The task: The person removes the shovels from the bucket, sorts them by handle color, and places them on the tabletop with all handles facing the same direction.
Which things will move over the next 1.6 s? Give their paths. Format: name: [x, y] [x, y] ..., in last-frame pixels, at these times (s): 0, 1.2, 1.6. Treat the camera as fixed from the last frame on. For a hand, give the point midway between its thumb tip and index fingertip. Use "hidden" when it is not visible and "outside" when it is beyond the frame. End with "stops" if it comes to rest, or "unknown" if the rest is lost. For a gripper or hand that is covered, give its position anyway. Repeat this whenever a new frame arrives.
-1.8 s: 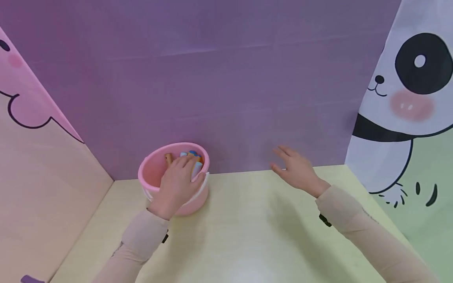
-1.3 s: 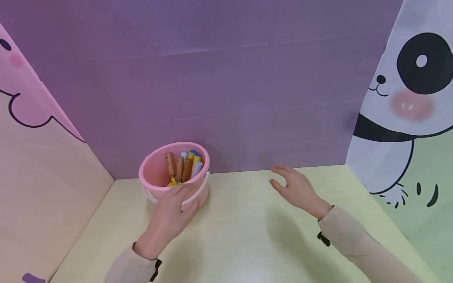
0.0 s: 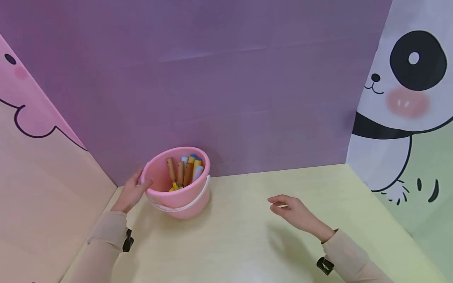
pink plastic bucket: [176, 182] [187, 194] [194, 200]
yellow shovel with wooden handle: [173, 180] [184, 191] [184, 196]
yellow shovel with wooden handle: [188, 179] [198, 194] [204, 201]
left hand: [143, 171] [153, 180] [160, 184]
right hand: [261, 203] [246, 199] [227, 181]

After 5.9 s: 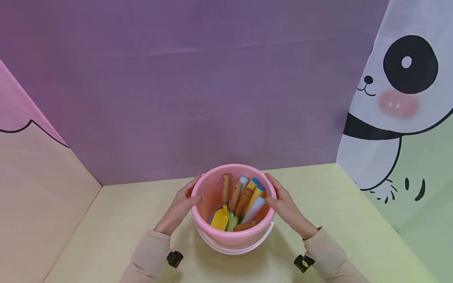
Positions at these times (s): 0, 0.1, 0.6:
right hand: [257, 185] [258, 184] [244, 168]

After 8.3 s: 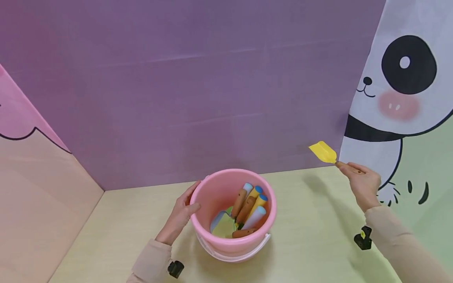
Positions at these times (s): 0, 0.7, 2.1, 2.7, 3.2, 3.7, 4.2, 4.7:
yellow shovel with wooden handle: [336, 164] [344, 183] [335, 188] [336, 184] stops
right hand: [335, 163] [341, 182] [334, 190] [333, 187] [334, 186] [335, 187] [337, 190] [338, 192]

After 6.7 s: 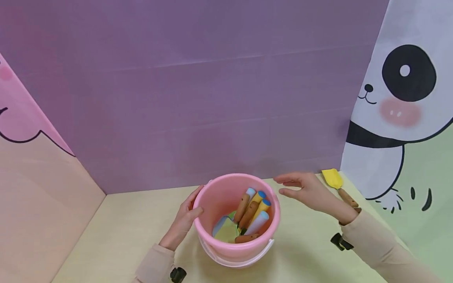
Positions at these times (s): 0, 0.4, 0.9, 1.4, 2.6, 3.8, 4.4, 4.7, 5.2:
yellow shovel with wooden handle: [243, 223] [243, 223] [243, 223] [243, 225] [238, 227] [238, 226] [242, 222] [247, 214] [253, 203]
right hand: [270, 185] [249, 197] [242, 206] [240, 208] [233, 209] [232, 223] [236, 221] [243, 211] [249, 201]

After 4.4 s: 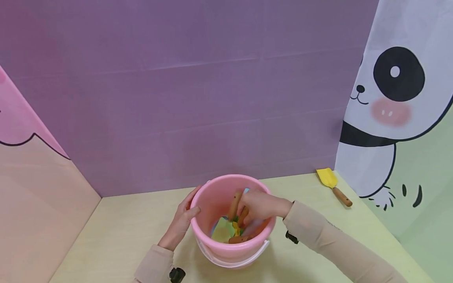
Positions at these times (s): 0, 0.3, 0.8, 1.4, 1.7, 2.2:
yellow shovel with wooden handle: [239, 222] [245, 214] [251, 203] [255, 197] [256, 192] [263, 170]
right hand: [233, 222] [240, 212] [247, 201] [252, 193] [255, 188] [266, 168]

